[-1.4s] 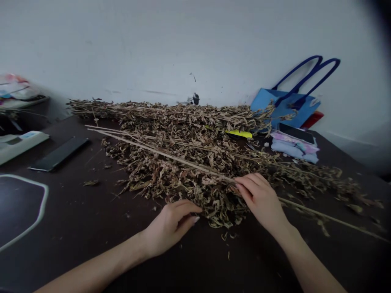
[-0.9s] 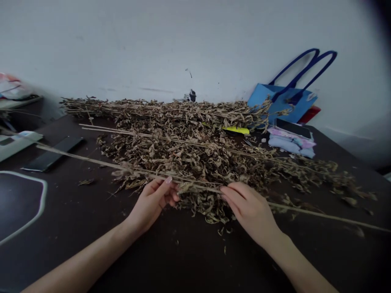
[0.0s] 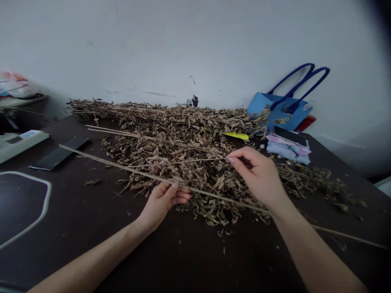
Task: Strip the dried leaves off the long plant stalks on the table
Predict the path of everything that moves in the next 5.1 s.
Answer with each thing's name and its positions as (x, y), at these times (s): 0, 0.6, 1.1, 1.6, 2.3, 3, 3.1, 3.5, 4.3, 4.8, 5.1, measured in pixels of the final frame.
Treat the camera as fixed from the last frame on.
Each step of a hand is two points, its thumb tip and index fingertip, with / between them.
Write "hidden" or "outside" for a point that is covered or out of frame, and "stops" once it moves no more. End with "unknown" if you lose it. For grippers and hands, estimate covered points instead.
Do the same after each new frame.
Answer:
long straight dried stalk: (202, 192) (208, 177) (235, 165) stops
thin curved leafy stalk: (159, 164) (190, 122) (185, 169) (178, 175) (179, 186) (194, 172) (195, 167) (191, 166) (192, 168) (196, 168) (198, 172)
left hand: (181, 183)/(185, 190) (186, 167)/(191, 174) (186, 163)/(189, 156) (183, 177)/(188, 170) (192, 189)/(198, 189) (182, 176)/(186, 172) (167, 164)/(172, 161) (141, 147)/(145, 142) (145, 150)/(144, 156) (182, 183)/(180, 187) (189, 192)/(189, 185)
right hand: (233, 159)/(229, 162) (297, 165)/(292, 161) (256, 190)/(251, 189) (251, 195)/(247, 193) (231, 217)/(224, 208) (239, 203)/(234, 202) (241, 201)/(237, 200) (238, 202)/(236, 203) (236, 205)/(238, 210) stops

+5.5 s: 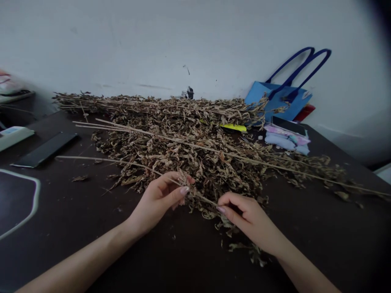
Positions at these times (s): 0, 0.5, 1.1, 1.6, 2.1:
thin curved leafy stalk: (168, 177) (168, 180) (170, 182) (173, 186) (177, 178)
left hand: (189, 188)/(191, 181) (196, 199)/(197, 192) (196, 198)/(195, 191) (197, 197)/(195, 193) (193, 191)/(190, 178)
right hand: (222, 207)/(221, 214) (219, 207)/(220, 215) (222, 206)/(220, 210) (226, 204)/(221, 203) (228, 198)/(223, 197)

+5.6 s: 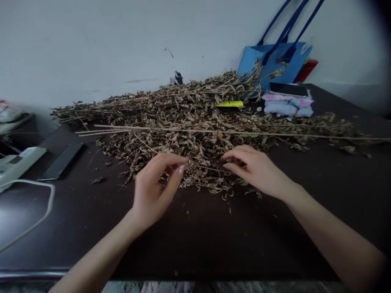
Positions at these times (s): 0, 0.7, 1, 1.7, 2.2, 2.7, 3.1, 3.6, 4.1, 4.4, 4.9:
thin curved leafy stalk: (171, 160) (169, 147) (165, 151) (171, 161) (179, 161) (177, 169) (176, 172) (176, 172) (177, 172) (175, 171) (165, 157)
right hand: (229, 166)/(226, 160) (216, 163)/(217, 168) (213, 170)/(211, 168) (217, 173)/(216, 171) (218, 173)/(212, 172) (215, 179)/(210, 177) (215, 180)/(208, 179) (215, 181)/(208, 179) (216, 183)/(209, 179) (214, 181)/(209, 179) (217, 174)/(210, 172)

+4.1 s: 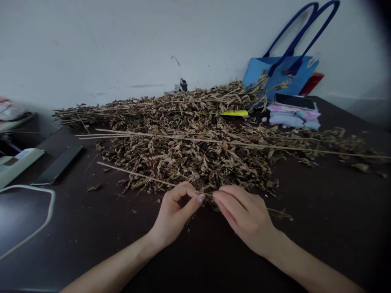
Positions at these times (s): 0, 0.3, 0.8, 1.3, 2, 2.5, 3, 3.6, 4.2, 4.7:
thin curved leafy stalk: (180, 187) (178, 186) (168, 169) (144, 192) (144, 172) (149, 175) (154, 177) (137, 181) (143, 168) (139, 177)
left hand: (203, 197)/(202, 204) (203, 198)/(203, 204) (191, 186)/(192, 185) (207, 205)/(211, 187) (197, 192)/(203, 192) (199, 194)/(198, 200) (185, 182)/(187, 169) (199, 195)/(203, 193) (191, 186)/(193, 182) (206, 201)/(206, 202)
right hand: (222, 201)/(215, 197) (220, 199)/(214, 197) (224, 192)/(216, 189) (218, 198)/(210, 193) (219, 196)/(213, 200) (218, 197)/(212, 201) (222, 194)/(216, 194) (221, 199)/(213, 192) (225, 195)/(221, 201) (218, 202)/(214, 207)

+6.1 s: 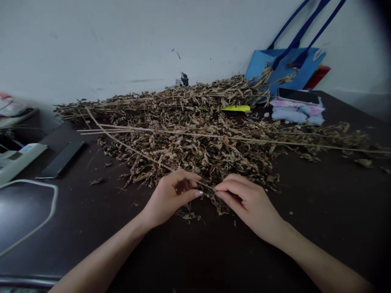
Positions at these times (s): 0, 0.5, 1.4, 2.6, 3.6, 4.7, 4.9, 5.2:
thin curved leafy stalk: (152, 160) (150, 161) (136, 161) (116, 168) (108, 179) (107, 172) stops
left hand: (200, 191)/(202, 180) (193, 177)/(194, 182) (185, 171)/(190, 177) (206, 194)/(210, 204) (198, 184)/(200, 190) (189, 174)/(191, 179) stops
right hand: (221, 192)/(215, 195) (223, 188)/(216, 190) (223, 187)/(221, 190) (215, 193)/(215, 202) (216, 192)/(215, 194) (219, 186)/(211, 186) (220, 184)/(211, 185) (221, 182)/(211, 175)

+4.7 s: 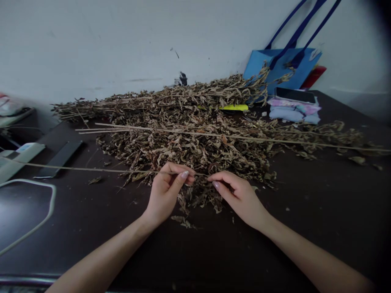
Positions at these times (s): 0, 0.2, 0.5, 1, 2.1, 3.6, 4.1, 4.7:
left hand: (188, 172)/(189, 176) (188, 172)/(190, 177) (188, 172)/(190, 177) (189, 175)/(189, 178) (195, 178)/(195, 183) (207, 216)/(222, 214) (217, 249)/(226, 244) (205, 207)/(209, 207)
right hand: (217, 183)/(210, 183) (218, 182)/(210, 183) (220, 179)/(209, 173) (215, 185)/(211, 189) (219, 183)/(210, 178) unknown

